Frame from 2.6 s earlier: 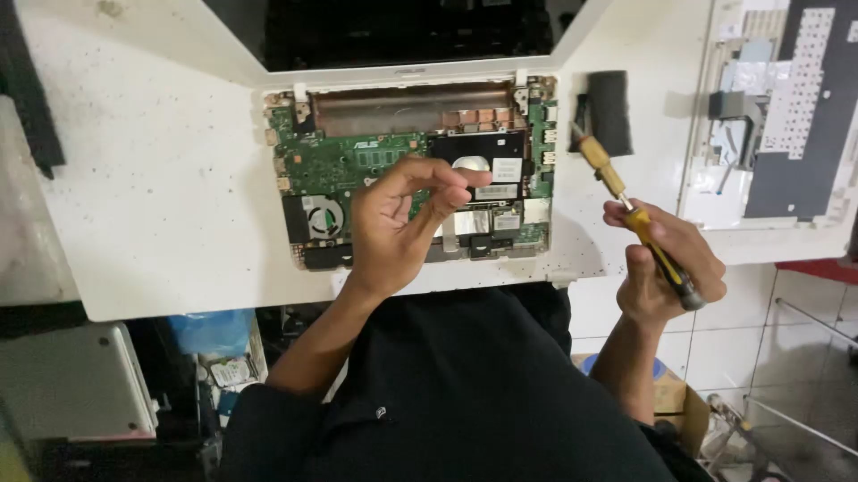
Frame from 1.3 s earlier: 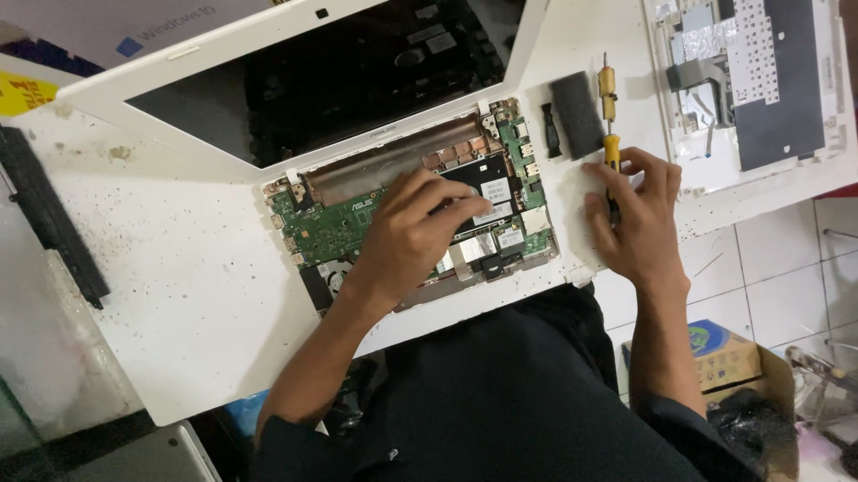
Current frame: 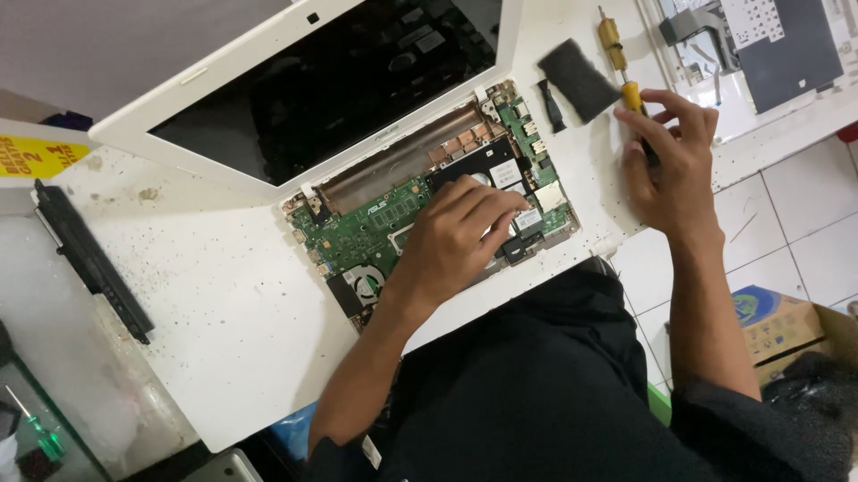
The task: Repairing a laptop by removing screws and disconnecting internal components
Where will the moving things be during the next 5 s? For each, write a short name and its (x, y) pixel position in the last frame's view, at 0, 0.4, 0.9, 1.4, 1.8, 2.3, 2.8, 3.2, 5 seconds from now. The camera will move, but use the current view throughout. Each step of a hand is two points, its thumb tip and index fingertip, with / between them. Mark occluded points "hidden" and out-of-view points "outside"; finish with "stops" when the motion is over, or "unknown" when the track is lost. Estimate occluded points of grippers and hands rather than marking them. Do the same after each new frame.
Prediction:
yellow and black screwdriver: (631, 94) (633, 93) (632, 93) (638, 93) (615, 179) (586, 205) (622, 151) (615, 119) (616, 110)
left hand: (512, 216)/(522, 205) (514, 219)/(532, 205) (482, 201)/(498, 191) (556, 181)/(577, 167) (596, 154)/(593, 144) (595, 181)/(551, 174) (589, 190)/(546, 186) (599, 191)/(566, 193) (595, 240)/(575, 246)
right hand: (639, 143)/(616, 114) (646, 130)/(644, 102) (638, 125)/(660, 89) (663, 109)/(664, 93) (648, 185)/(646, 162) (630, 216)/(617, 193) (653, 175)/(664, 154) (638, 144)/(655, 122) outside

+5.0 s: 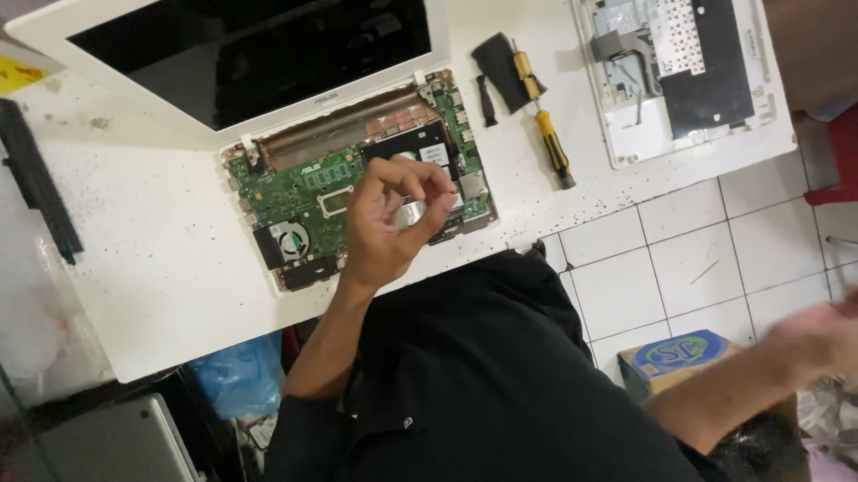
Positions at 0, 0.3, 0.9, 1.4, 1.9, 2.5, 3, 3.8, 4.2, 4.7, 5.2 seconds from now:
thin black precision screwdriver: hidden (509, 226) (409, 189) (400, 174) (386, 169) (378, 181) (386, 189) (377, 196) (369, 198) stops
left hand: (446, 200)/(421, 199) (412, 214)/(375, 211) (358, 204)/(317, 195) (352, 193)/(318, 181) (349, 187)/(326, 178) (346, 198)/(327, 185) (369, 196)/(349, 186) (351, 216)/(351, 199) (346, 214)/(343, 197) (355, 210)/(354, 200) (357, 211)/(354, 202)
right hand: (832, 324)/(821, 326) (509, 228)/(516, 221) (413, 195)/(412, 192) (403, 176)/(400, 177) (383, 173)/(385, 171) (369, 188)/(367, 187) (372, 190)/(371, 191) (373, 193)/(373, 196) (370, 193)/(372, 196) (369, 195)/(372, 196) (361, 199)/(366, 197)

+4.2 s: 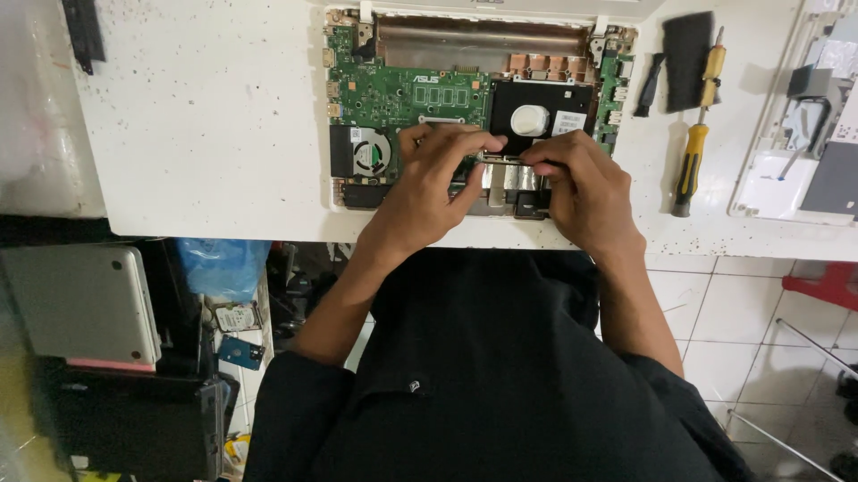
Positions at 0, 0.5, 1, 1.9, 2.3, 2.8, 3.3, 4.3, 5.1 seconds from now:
thin black precision screwdriver: (528, 162) (527, 163) (522, 164) (523, 168) hidden hidden hidden (504, 150) (568, 181)
left hand: (483, 165)/(497, 148) (487, 163)/(497, 153) (489, 165)/(497, 156) (517, 173)/(519, 168) (507, 178)/(513, 169) (514, 178)/(519, 171) (507, 164)/(512, 166) (518, 172)/(518, 170) (582, 211)/(591, 211)
right hand: (536, 159)/(530, 160) (533, 160)/(528, 160) (519, 161)/(520, 158) (534, 174)/(536, 156) (524, 178)/(524, 170) (520, 185)/(556, 181) (508, 176)/(532, 172) (514, 166)/(543, 182) (579, 202)/(578, 180)

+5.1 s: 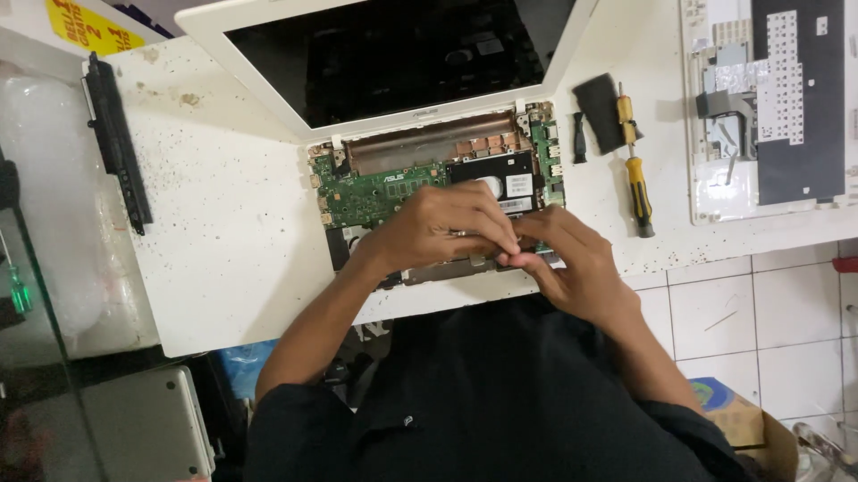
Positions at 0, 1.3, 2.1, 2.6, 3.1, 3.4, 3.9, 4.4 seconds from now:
yellow and black screwdriver: (633, 162) (633, 162) (658, 163) (611, 229) (577, 224) (554, 215) (526, 212) (504, 218)
thin black precision screwdriver: (493, 237) (767, 169) (757, 159) stops
left hand: (508, 259)/(514, 257) (520, 216)/(525, 204) (459, 171)/(467, 158) (541, 205)/(542, 202) (516, 199)/(509, 200) (486, 198)/(493, 193) (488, 206)/(479, 183) (471, 200)/(464, 181)
right hand: (508, 251)/(507, 233) (763, 184)/(766, 180) (660, 181)/(670, 177) (618, 241)/(635, 233) (580, 236)/(590, 226) (558, 226)/(556, 211) (526, 216)/(521, 216) (505, 220)/(507, 221)

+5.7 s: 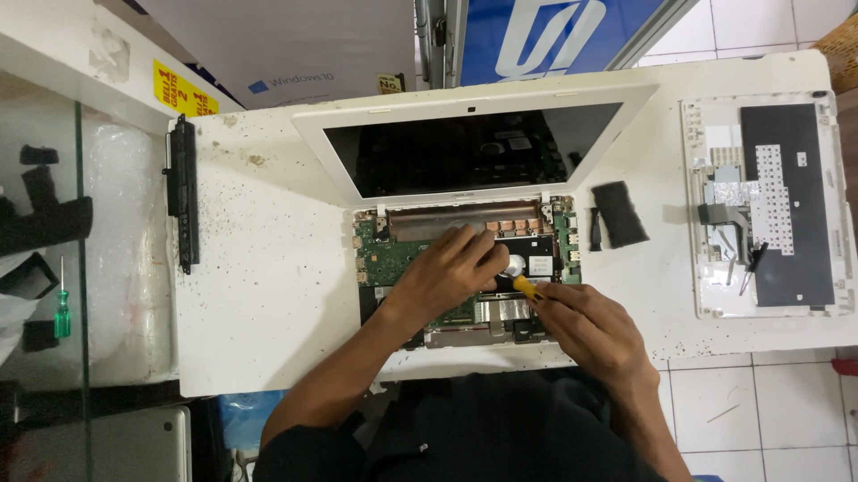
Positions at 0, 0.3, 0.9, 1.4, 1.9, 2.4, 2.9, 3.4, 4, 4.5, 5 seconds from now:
yellow and black screwdriver: (524, 285) (527, 290) (538, 299) (579, 302) (587, 307) (589, 304) (589, 311) (620, 303) (640, 316) (584, 305) (571, 303)
left hand: (497, 263)/(493, 253) (497, 264)/(491, 262) (485, 263)/(484, 260) (496, 260)/(491, 254) (501, 261)/(506, 262) (498, 267)/(501, 255) (502, 278)/(505, 263) (530, 313)/(529, 304) (521, 291)/(533, 276) (509, 286)/(520, 286) (502, 289)/(519, 286)
right hand: (540, 304)/(537, 305) (542, 305)/(539, 311) (551, 317)/(559, 318) (590, 322)/(620, 325) (597, 323)/(629, 325) (595, 327)/(632, 324) (600, 324)/(639, 319) (658, 311)/(699, 297) (636, 307)/(721, 328) (573, 305)/(633, 304) (582, 317)/(605, 296)

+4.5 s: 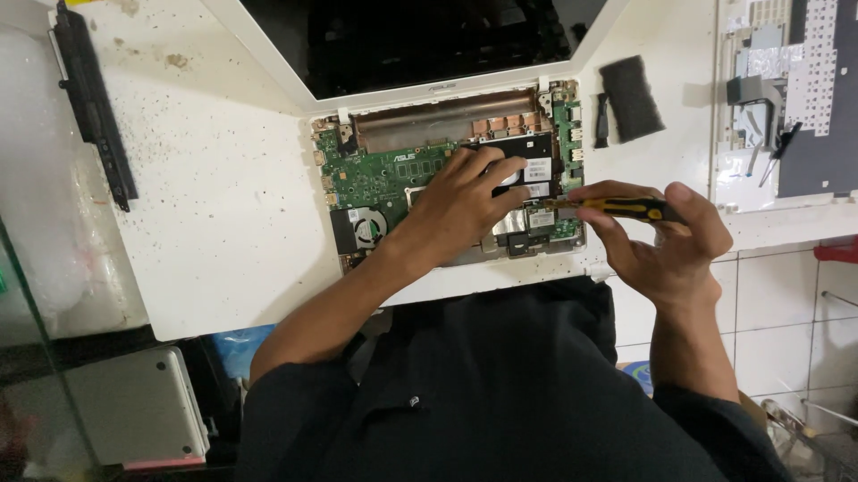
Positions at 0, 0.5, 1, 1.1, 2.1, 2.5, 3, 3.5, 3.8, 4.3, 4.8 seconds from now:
yellow and black screwdriver: (598, 206) (581, 206) (574, 216) (580, 216) (560, 207) (559, 217) (559, 217) (555, 220) (553, 215) (552, 212) (549, 220)
left hand: (502, 194)/(515, 192) (494, 197)/(514, 192) (500, 205)/(521, 194) (497, 207)/(523, 194) (511, 217)/(520, 208) (508, 216)/(517, 212) (509, 216)/(518, 210) (508, 217)/(522, 209) stops
right hand: (581, 208)/(666, 199) (593, 222)/(628, 192) (627, 239)/(596, 222) (623, 236)/(579, 212) (614, 227)/(599, 237) (643, 236)/(564, 226) (643, 225)/(575, 217) (640, 232)/(564, 225) (644, 236)/(577, 230) (637, 232)/(584, 235) (640, 236)/(563, 229)

